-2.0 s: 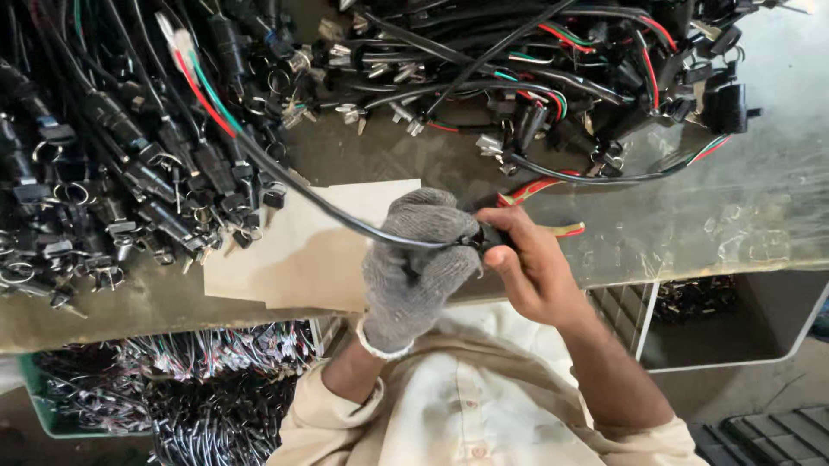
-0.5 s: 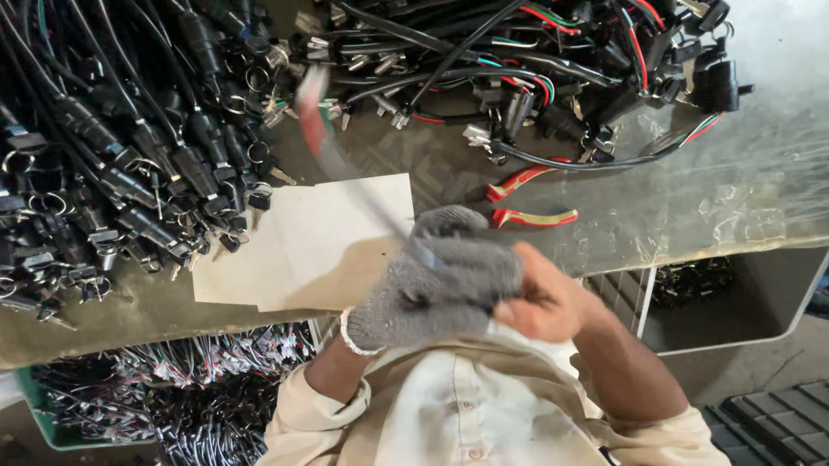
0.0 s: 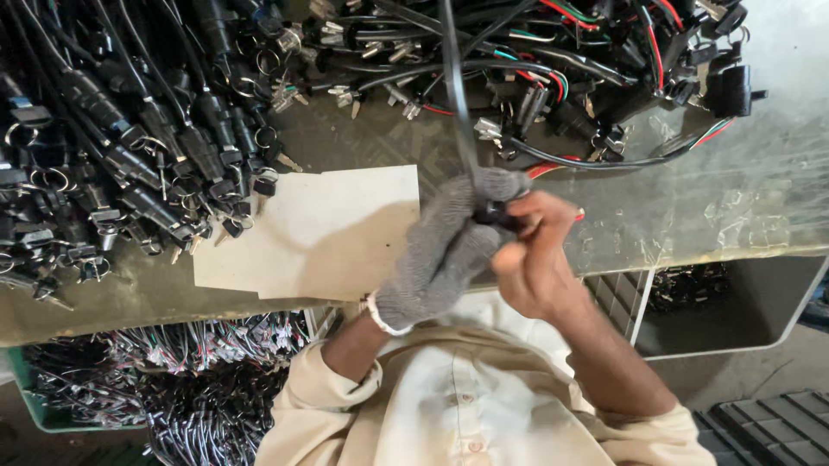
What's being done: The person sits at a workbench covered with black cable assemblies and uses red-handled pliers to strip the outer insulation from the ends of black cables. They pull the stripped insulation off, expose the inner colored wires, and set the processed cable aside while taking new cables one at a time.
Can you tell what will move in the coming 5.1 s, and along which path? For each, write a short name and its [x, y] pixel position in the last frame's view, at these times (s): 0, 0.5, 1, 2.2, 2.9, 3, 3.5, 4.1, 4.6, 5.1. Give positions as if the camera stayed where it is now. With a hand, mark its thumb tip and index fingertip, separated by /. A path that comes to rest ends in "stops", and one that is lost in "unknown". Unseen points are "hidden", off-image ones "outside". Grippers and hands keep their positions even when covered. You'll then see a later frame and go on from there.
red and yellow handled pliers: [534, 175] [606, 213] [519, 245] [497, 250] [488, 239] [479, 225] [486, 208] stops
black cable with key switch: [466, 142] [539, 180] [557, 218] [538, 185] [539, 199] [340, 211] hidden hidden hidden hidden
black cable with key switch: [641, 163] [641, 163] [641, 163] [641, 163] [641, 163] [641, 163] [647, 164] [637, 349] [589, 248] [400, 260]
left hand: [487, 233]/[493, 193] [482, 271]/[493, 232] [489, 307]/[476, 209] [461, 260]/[459, 193] [445, 271]/[433, 201] [365, 234]/[337, 172] [439, 236]/[432, 180] [554, 331]/[571, 298] [502, 270]/[522, 268] [475, 257]/[459, 225]
right hand: [490, 255]/[518, 197] [530, 244]/[542, 208] [480, 229]/[530, 223] [479, 255]/[496, 231] [471, 243]/[490, 217] [460, 247]/[492, 199] [561, 214]/[574, 200] [599, 372]/[562, 346] [716, 206]/[690, 169] [501, 244]/[492, 206]

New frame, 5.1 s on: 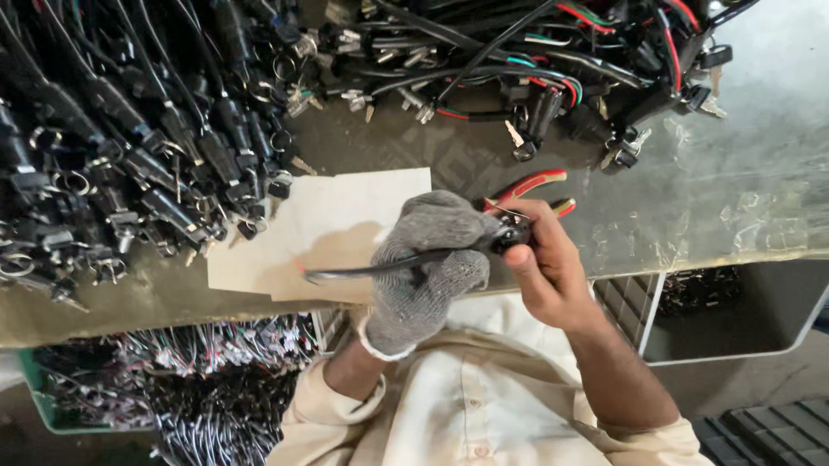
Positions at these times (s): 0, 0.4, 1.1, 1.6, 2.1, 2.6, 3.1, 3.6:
red and yellow handled pliers: [495, 205] [495, 205] [495, 205] [495, 205] [495, 205] [497, 221] [534, 253] [523, 245]
black cable with key switch: [414, 261] [383, 250] [407, 202] [423, 215] [441, 187] [473, 157] [584, 211] [572, 198]
left hand: [487, 260]/[471, 228] [489, 267]/[467, 234] [491, 255]/[473, 211] [495, 281]/[511, 238] [495, 279]/[498, 264] [453, 248]/[460, 214] [522, 315]/[522, 234] [500, 298]/[488, 208]
right hand: [511, 246]/[502, 209] [505, 251]/[506, 214] [494, 256]/[494, 217] [502, 269]/[474, 248] [487, 275]/[468, 232] [497, 249]/[522, 192] [511, 257]/[528, 227] [498, 248]/[520, 225]

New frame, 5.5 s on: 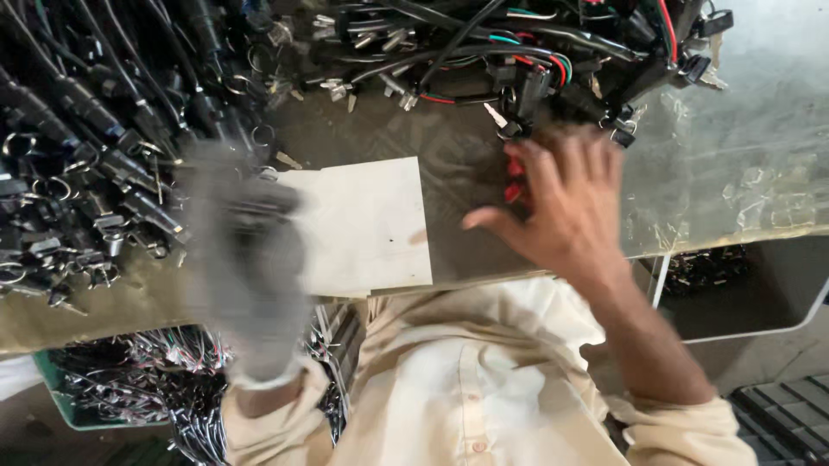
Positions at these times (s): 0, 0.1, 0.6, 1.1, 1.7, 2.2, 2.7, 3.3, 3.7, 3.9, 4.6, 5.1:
black cable with key switch: [233, 181] [125, 136] hidden hidden hidden hidden hidden hidden hidden hidden hidden hidden
black cable with key switch: hidden hidden hidden [703, 160] [443, 261] [572, 321] [597, 290] [401, 223] [378, 231] [397, 200] [393, 205] [464, 122]
left hand: [299, 205]/[236, 157] [192, 164]/[70, 125] [459, 203]/[438, 137] [507, 257]/[505, 223] [405, 235]/[443, 204] [559, 401]/[581, 335] [548, 316]/[544, 270] [474, 231]/[458, 196] [495, 246]/[473, 201] [489, 261]/[470, 202] [495, 299]/[507, 251] [483, 221]/[488, 183]
right hand: [485, 204]/[528, 152] [518, 123]/[551, 76] outside [714, 198]/[649, 204] [452, 289]/[464, 277] [698, 394]/[664, 371] outside [505, 235]/[495, 199] [506, 238]/[501, 201] [510, 249]/[496, 211] [484, 278]/[443, 249] [508, 212]/[509, 180]

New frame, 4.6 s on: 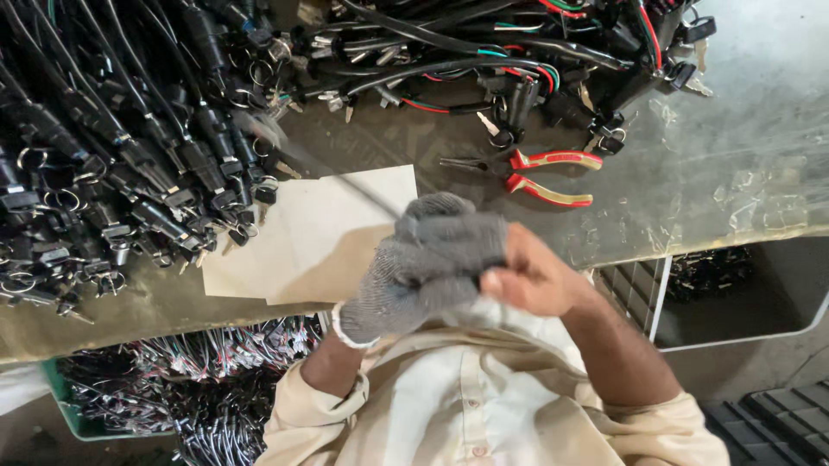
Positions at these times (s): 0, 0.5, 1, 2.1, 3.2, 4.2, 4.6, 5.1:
red and yellow handled pliers: [514, 170] [514, 170] [572, 186] [508, 250] [508, 257] [497, 189] stops
black cable with key switch: [391, 212] [460, 131] [513, 155] [532, 165] [578, 238] hidden hidden hidden
black cable with key switch: hidden hidden hidden hidden hidden [663, 59] [659, 142] [492, 300]
left hand: [492, 304]/[502, 256] [480, 227]/[484, 190] [484, 262]/[484, 227] [476, 273]/[456, 214] [468, 310]/[477, 233] [463, 216]/[444, 151] [534, 232]/[530, 180] [497, 263]/[501, 235]
right hand: [482, 283]/[441, 255] [505, 218]/[506, 186] [540, 215]/[552, 185] [499, 256]/[502, 224] [470, 257]/[492, 230] [651, 37]/[628, 36] [672, 177]/[602, 192] [491, 336]/[465, 307]

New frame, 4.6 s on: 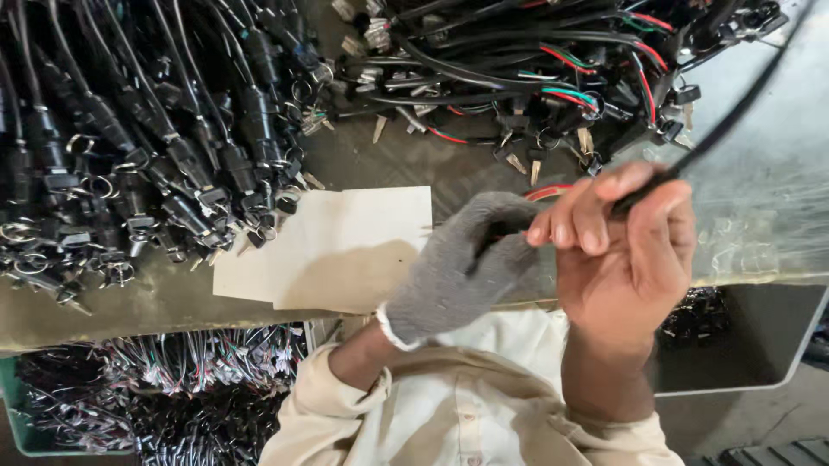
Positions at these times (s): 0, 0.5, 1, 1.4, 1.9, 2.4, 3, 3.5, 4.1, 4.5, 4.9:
black cable with key switch: [654, 184] [496, 318] [383, 224] [620, 353] [441, 167] [386, 240] [400, 303] [392, 285] [397, 243] [392, 268] [404, 274]
left hand: [539, 256]/[536, 210] [499, 286]/[505, 260] [429, 263]/[466, 261] [576, 366]/[588, 355] [440, 233]/[463, 202] [456, 266]/[449, 235] [455, 283]/[468, 265] [479, 273]/[475, 254] [507, 271]/[485, 238] [473, 277]/[465, 258] [494, 276]/[471, 235]
right hand: [664, 215]/[603, 224] [498, 347]/[475, 318] [513, 292]/[521, 263] [769, 360]/[756, 350] [470, 264]/[467, 211] [477, 286]/[487, 246] [508, 267]/[509, 229] [490, 282]/[501, 227] [504, 264]/[504, 229] stops

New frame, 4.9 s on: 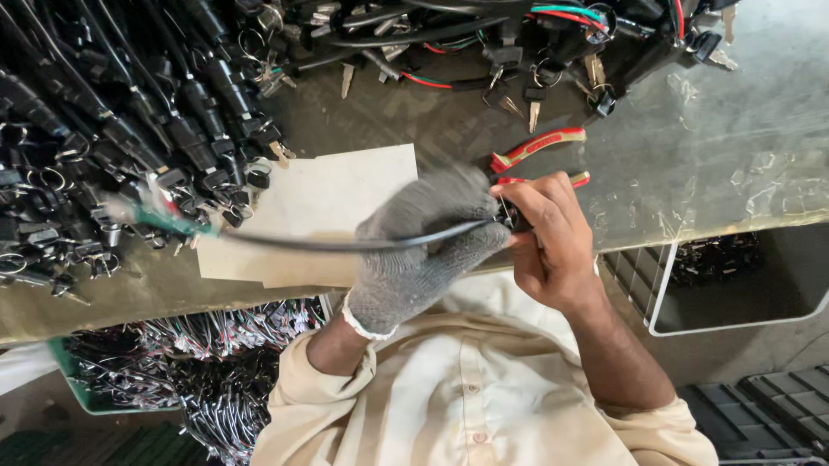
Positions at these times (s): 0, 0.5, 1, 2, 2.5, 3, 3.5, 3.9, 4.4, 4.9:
red and yellow handled pliers: [500, 171] [500, 171] [500, 171] [507, 173] [526, 225] [511, 222] [505, 233] [514, 232] [503, 229] [491, 216]
black cable with key switch: [395, 243] [396, 211] [405, 199] [417, 112] [551, 170] [541, 182] [527, 155] [538, 150] [549, 155] [538, 154]
left hand: [493, 238]/[463, 196] [487, 238]/[466, 188] [492, 250]/[501, 204] [427, 208]/[440, 179] [508, 290]/[477, 208] [484, 295]/[464, 202] [480, 270]/[456, 201] [454, 246]/[455, 188] [478, 274]/[463, 187] [454, 236]/[436, 188]
right hand: [507, 220]/[507, 186] [502, 234]/[501, 194] [497, 231]/[470, 214] [487, 226]/[522, 161] [512, 236]/[512, 187] [479, 223]/[506, 199] [502, 243]/[496, 208] [506, 238]/[521, 212] [469, 221]/[500, 211] [478, 224]/[490, 197]

